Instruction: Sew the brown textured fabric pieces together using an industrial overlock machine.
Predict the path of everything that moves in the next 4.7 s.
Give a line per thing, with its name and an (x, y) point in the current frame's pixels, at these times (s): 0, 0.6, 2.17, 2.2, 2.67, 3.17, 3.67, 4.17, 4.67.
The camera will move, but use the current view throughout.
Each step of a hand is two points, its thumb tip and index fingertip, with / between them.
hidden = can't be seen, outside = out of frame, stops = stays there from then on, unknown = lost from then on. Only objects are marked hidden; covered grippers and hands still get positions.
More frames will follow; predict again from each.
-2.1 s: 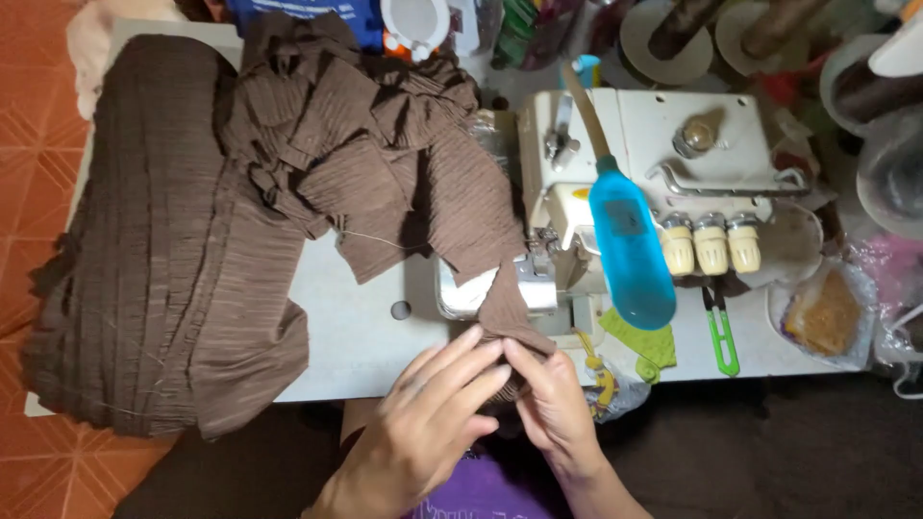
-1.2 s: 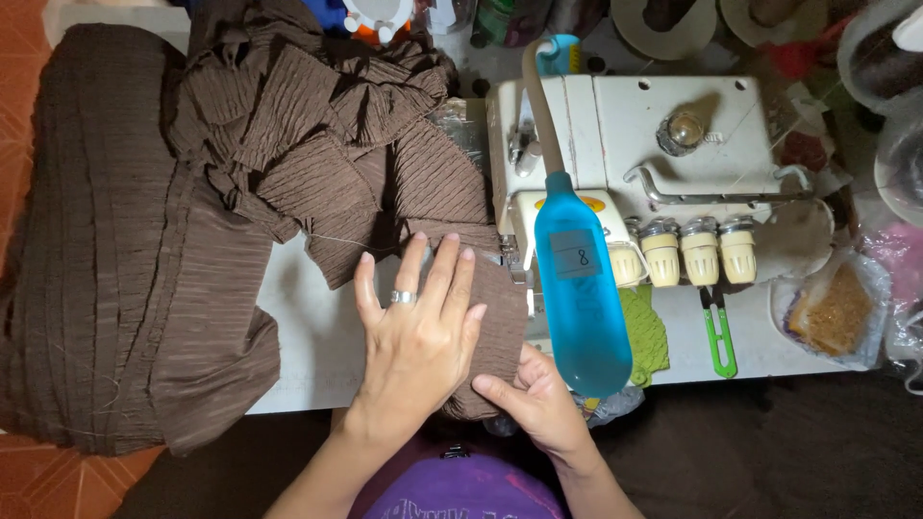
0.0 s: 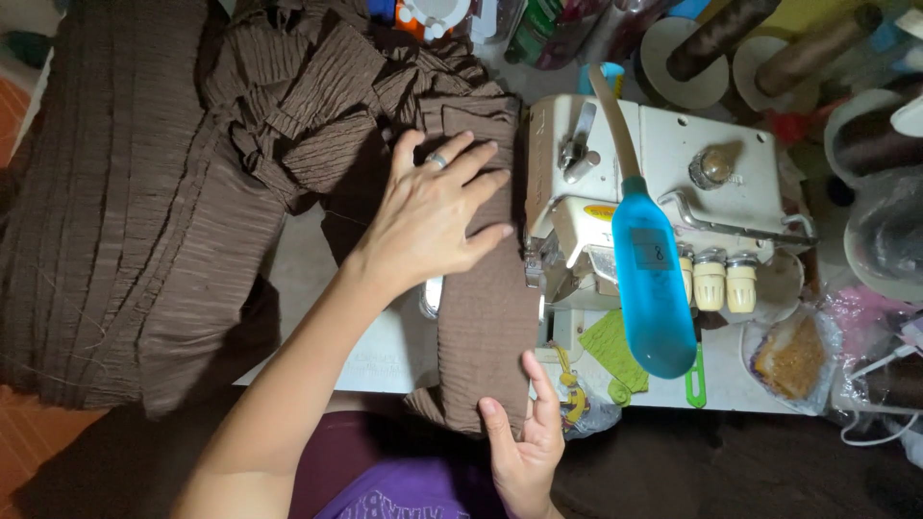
brown textured fabric piece: (483, 296) (479, 274) (458, 208) stops
brown textured fabric piece: hidden hidden (175, 251) (175, 251) (144, 350) (349, 448) (512, 449) (509, 438) (522, 412)
left hand: (512, 230)/(506, 174) (502, 343)/(506, 275) (280, 292)/(248, 280) (264, 318)/(222, 305) (179, 338)/(173, 339) (269, 468)/(290, 442) (483, 501)/(489, 462) (499, 384)/(504, 386) (538, 437)/(525, 374)
right hand: (489, 404)/(532, 359) (489, 387)/(516, 350) (480, 417)/(467, 393) (474, 418)/(461, 395) (380, 427)/(364, 412) outside (528, 382)/(482, 379) (520, 410)/(494, 377) (523, 412)/(498, 376)

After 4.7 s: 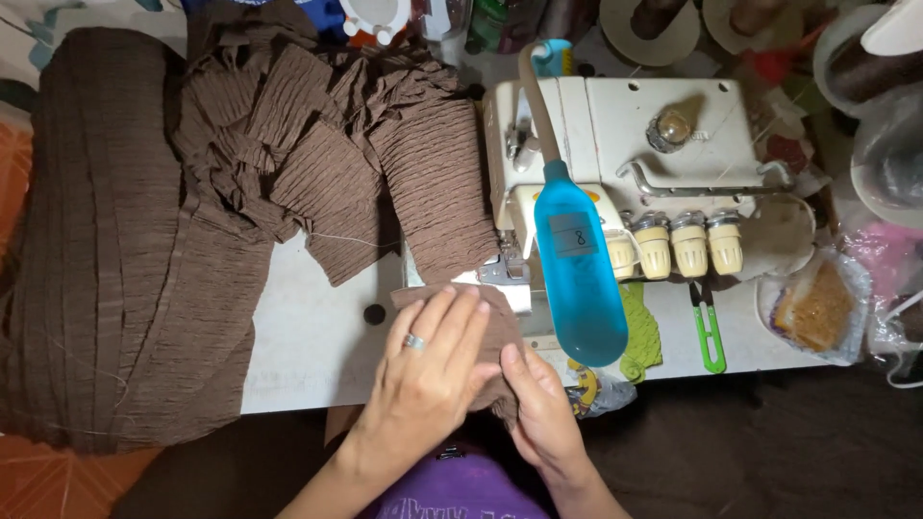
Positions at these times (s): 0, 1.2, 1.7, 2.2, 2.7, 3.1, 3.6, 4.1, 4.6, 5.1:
brown textured fabric piece: (483, 339) (465, 300) (463, 263) (457, 244) (452, 226) (446, 182) (437, 155) stops
brown textured fabric piece: hidden hidden hidden hidden hidden hidden (185, 282) (177, 308) (371, 353) (494, 330)
left hand: (505, 361)/(486, 306) (496, 258)/(481, 175) (488, 274)/(490, 256) (498, 319)/(494, 237) (481, 218)/(465, 138) (455, 143)/(432, 67) (266, 335)/(234, 339) (123, 329)/(131, 323) (440, 514)/(458, 499) (520, 379)/(511, 305)
right hand: (505, 352)/(481, 323) (492, 380)/(527, 330) (500, 378)/(516, 344) (509, 358)/(525, 326) (504, 309)/(506, 286) (488, 293)/(492, 257) (468, 378)/(457, 357) (374, 397)/(344, 387) (350, 252)/(330, 238) (501, 375)/(481, 355)

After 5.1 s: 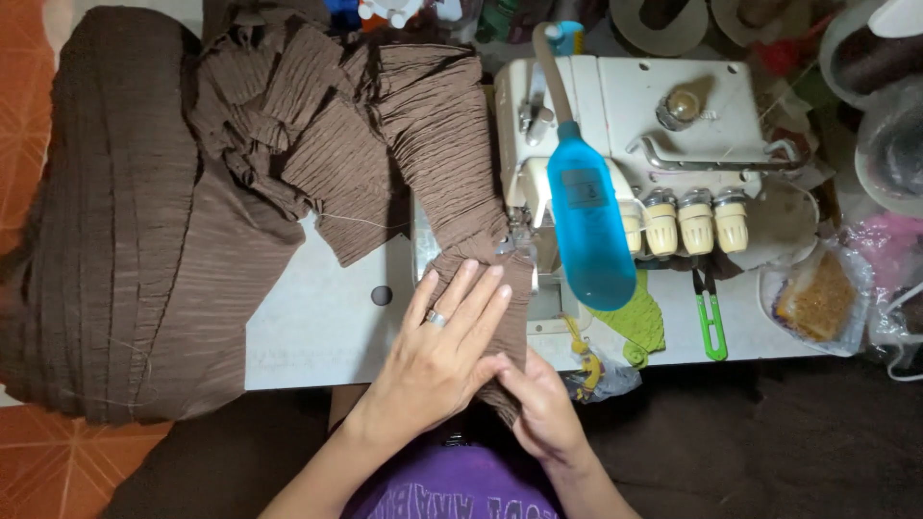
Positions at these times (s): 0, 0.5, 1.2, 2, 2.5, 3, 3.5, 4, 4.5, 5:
brown textured fabric piece: (490, 317) (485, 304) (474, 280) (468, 233) (456, 214) (451, 185) (444, 166) stops
brown textured fabric piece: hidden hidden hidden hidden hidden hidden (225, 247) (215, 279) (391, 404) (378, 374)
left hand: (514, 362)/(507, 291) (513, 317)/(506, 256) (506, 235)/(488, 161) (499, 316)/(506, 257) (489, 238)/(479, 159) (467, 154)/(443, 81) (283, 314)/(249, 307) (239, 309)/(234, 311) (390, 457)/(393, 339) (335, 369)/(349, 343)
right hand: (497, 362)/(478, 343) (495, 375)/(485, 339) (491, 368)/(502, 330) (501, 351)/(530, 309) (501, 308)/(517, 275) (506, 276)/(509, 245) (468, 360)/(457, 341) (376, 385)/(365, 355) (440, 416)/(468, 429) (461, 404)/(506, 423)

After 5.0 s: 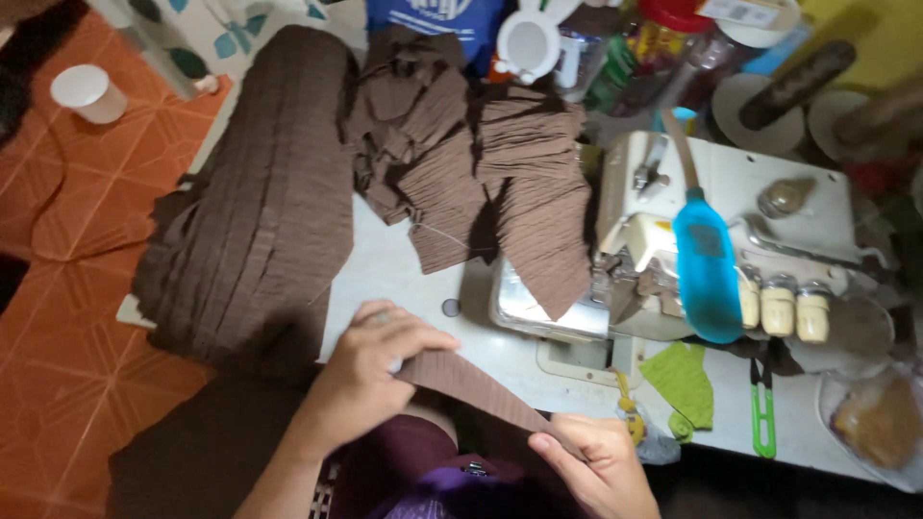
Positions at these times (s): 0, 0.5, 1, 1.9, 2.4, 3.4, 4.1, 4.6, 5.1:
blue gooseneck lamp: (707, 270) (707, 270) (707, 270) (596, 172) (544, 214) (520, 235) stops
brown textured fabric piece: (469, 386) (545, 373) (549, 371) (541, 358) (541, 355) (548, 343) (559, 330) (559, 293) (560, 259)
left hand: (432, 372)/(457, 351) (590, 303)/(582, 294) (598, 284)/(590, 282) (540, 209)/(579, 224) (506, 227)/(543, 250) (542, 383)/(552, 354) (578, 318)/(589, 249) (582, 229)/(558, 164) (561, 136)/(532, 149)
right hand: (532, 436)/(569, 467) (514, 454)/(504, 430) (528, 456)/(521, 429) (528, 439)/(525, 423) (531, 425)/(527, 410) (516, 439)/(518, 424) (541, 418)/(558, 394) (563, 405)/(591, 378) (585, 350)/(600, 324)

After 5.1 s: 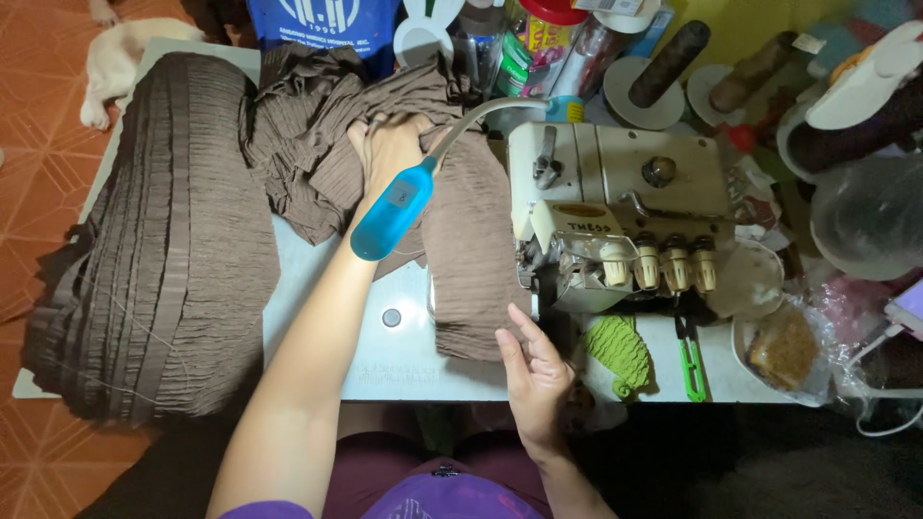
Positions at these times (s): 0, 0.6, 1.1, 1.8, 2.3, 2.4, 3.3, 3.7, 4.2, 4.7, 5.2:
brown textured fabric piece: (473, 252) (459, 231) (470, 248) (470, 248) (470, 248) (470, 248) (470, 248) (470, 248) hidden hidden hidden
brown textured fabric piece: hidden hidden (204, 318) (401, 440) (535, 378) (537, 415) (526, 366) (510, 346) (501, 322) (493, 294) (480, 270)
left hand: (451, 134)/(427, 151) (383, 116)/(358, 106) (248, 365)/(224, 374) outside (525, 483)/(547, 434) (518, 427)/(540, 373) (520, 362)/(519, 309) (529, 358)/(521, 277) (511, 261)/(490, 195) (517, 391)/(517, 318) (503, 303)/(489, 221)
right hand: (502, 335)/(512, 308) (498, 336)/(508, 296) (461, 416)/(446, 399) (371, 348)/(336, 349) (514, 396)/(501, 391) (491, 426)/(486, 416) (504, 414)/(506, 382) (496, 434)/(528, 400) (500, 429)/(517, 406) (512, 412)/(525, 389) (517, 363)/(516, 342)

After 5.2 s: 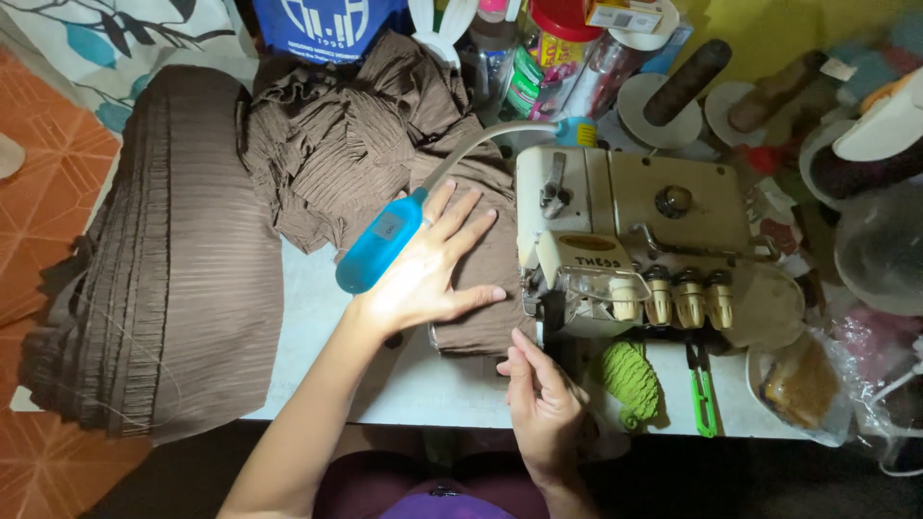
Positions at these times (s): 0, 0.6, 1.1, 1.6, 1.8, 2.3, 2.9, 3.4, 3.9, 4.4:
brown textured fabric piece: (479, 259) (467, 244) (467, 244) (467, 244) (467, 244) (467, 244) (467, 244) (467, 244) hidden hidden
brown textured fabric piece: hidden (227, 251) (228, 318) (472, 420) (493, 366) (487, 355) (495, 360) (484, 329) (477, 298) (473, 272)
left hand: (503, 296)/(492, 214) (308, 333)/(274, 319) (208, 374)/(223, 367) (463, 363)/(469, 333) (492, 409)/(506, 383) (484, 375)/(519, 329) (484, 356)/(511, 303) (513, 295)/(497, 216) (482, 212)/(465, 168) (508, 380)/(509, 309)
right hand: (515, 356)/(515, 335) (495, 403)/(491, 378) (390, 424)/(391, 396) (493, 407)/(460, 390) (509, 400)/(509, 367) (493, 406)/(503, 377) (478, 415)/(477, 398) (487, 417)/(524, 379) (488, 417)/(500, 397) (505, 401)/(519, 376)

